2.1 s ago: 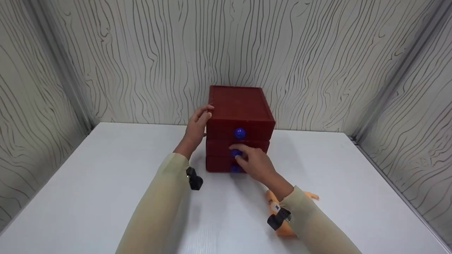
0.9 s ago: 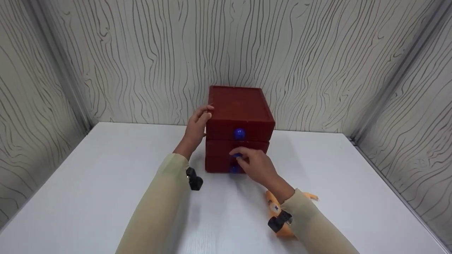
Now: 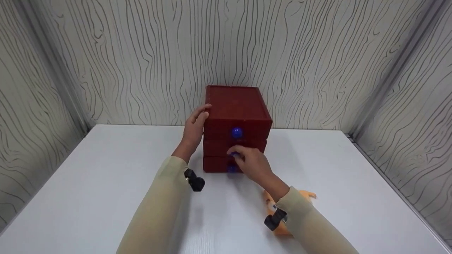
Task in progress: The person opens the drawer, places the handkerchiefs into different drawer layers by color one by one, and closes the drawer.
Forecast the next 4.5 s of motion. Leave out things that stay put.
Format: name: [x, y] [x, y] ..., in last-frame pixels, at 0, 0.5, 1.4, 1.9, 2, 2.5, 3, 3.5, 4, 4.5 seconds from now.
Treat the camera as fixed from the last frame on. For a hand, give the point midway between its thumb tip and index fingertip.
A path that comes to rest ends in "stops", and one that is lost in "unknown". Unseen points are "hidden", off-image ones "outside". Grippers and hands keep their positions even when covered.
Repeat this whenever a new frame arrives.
right hand: [236, 161] [236, 164] [235, 178] [232, 178] [232, 177] [232, 176] [232, 178] [232, 182] [233, 186] [234, 190]

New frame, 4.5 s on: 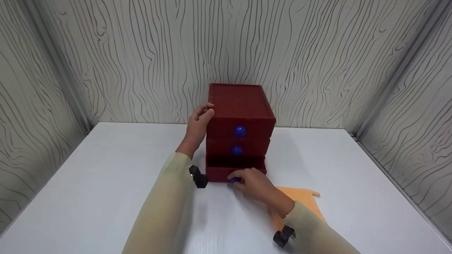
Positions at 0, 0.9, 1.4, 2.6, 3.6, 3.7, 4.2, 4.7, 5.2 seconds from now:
red drawer with blue knob: [234, 169] [236, 172] [235, 174] [236, 187] stops
right hand: [236, 189] [237, 194] [237, 198] [236, 219] [239, 229] [241, 232] [260, 240] [275, 235] [284, 231]

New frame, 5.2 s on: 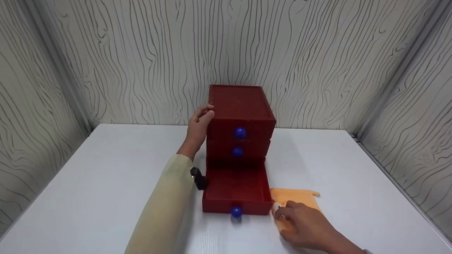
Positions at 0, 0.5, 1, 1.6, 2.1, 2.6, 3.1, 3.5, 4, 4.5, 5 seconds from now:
orange handkerchief: [299, 200] [299, 200] [300, 202] [299, 201] [299, 198] [294, 196] [303, 196] [307, 191] [299, 180] [288, 171] [266, 169]
right hand: [284, 232] [284, 235] [285, 234] [292, 233] [296, 230] [303, 220] [316, 203] [322, 193] [317, 183] [307, 175] [286, 171]

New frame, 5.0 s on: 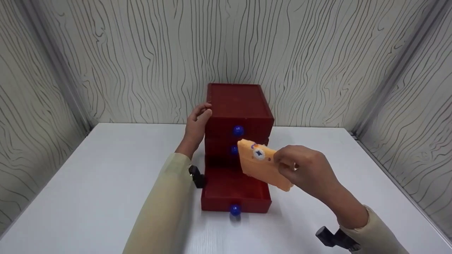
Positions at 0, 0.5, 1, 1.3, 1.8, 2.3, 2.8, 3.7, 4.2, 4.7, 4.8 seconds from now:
orange handkerchief: [263, 167] [246, 169] [239, 170] [235, 169] [229, 174] [227, 178] [226, 180] stops
right hand: [284, 169] [265, 173] [255, 173] [249, 174] [242, 181] [238, 185] [238, 184] [229, 184] [236, 190] stops

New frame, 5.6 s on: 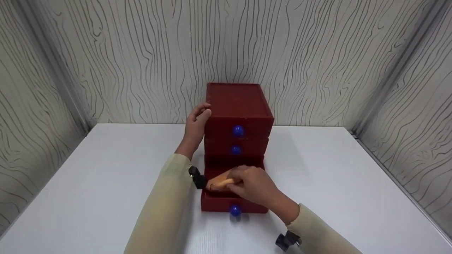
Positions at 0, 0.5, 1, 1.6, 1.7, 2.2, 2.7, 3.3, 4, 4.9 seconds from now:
orange handkerchief: [225, 181] [229, 175] [233, 174] [232, 175] [232, 176] stops
right hand: [233, 189] [243, 187] [249, 181] [247, 187] [246, 187] [243, 190] [242, 201] [242, 213] [239, 220] [234, 224]

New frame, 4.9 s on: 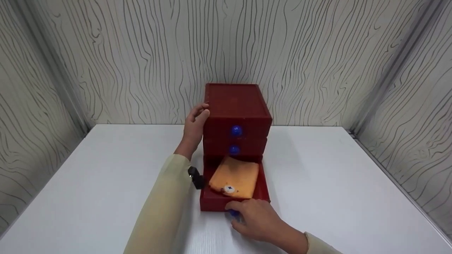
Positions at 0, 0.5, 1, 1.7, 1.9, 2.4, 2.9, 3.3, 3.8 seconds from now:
red drawer with blue knob: [234, 198] [234, 198] [235, 196] [237, 189] [236, 186] [235, 180] [235, 176] [234, 173] [232, 167]
orange handkerchief: [235, 178] [235, 178] [235, 176] [236, 171] [236, 170] [234, 166] [233, 165] [232, 163] hidden
right hand: [233, 223] [234, 221] [235, 219] [238, 208] [238, 205] [237, 197] [236, 192] [235, 187] [234, 180]

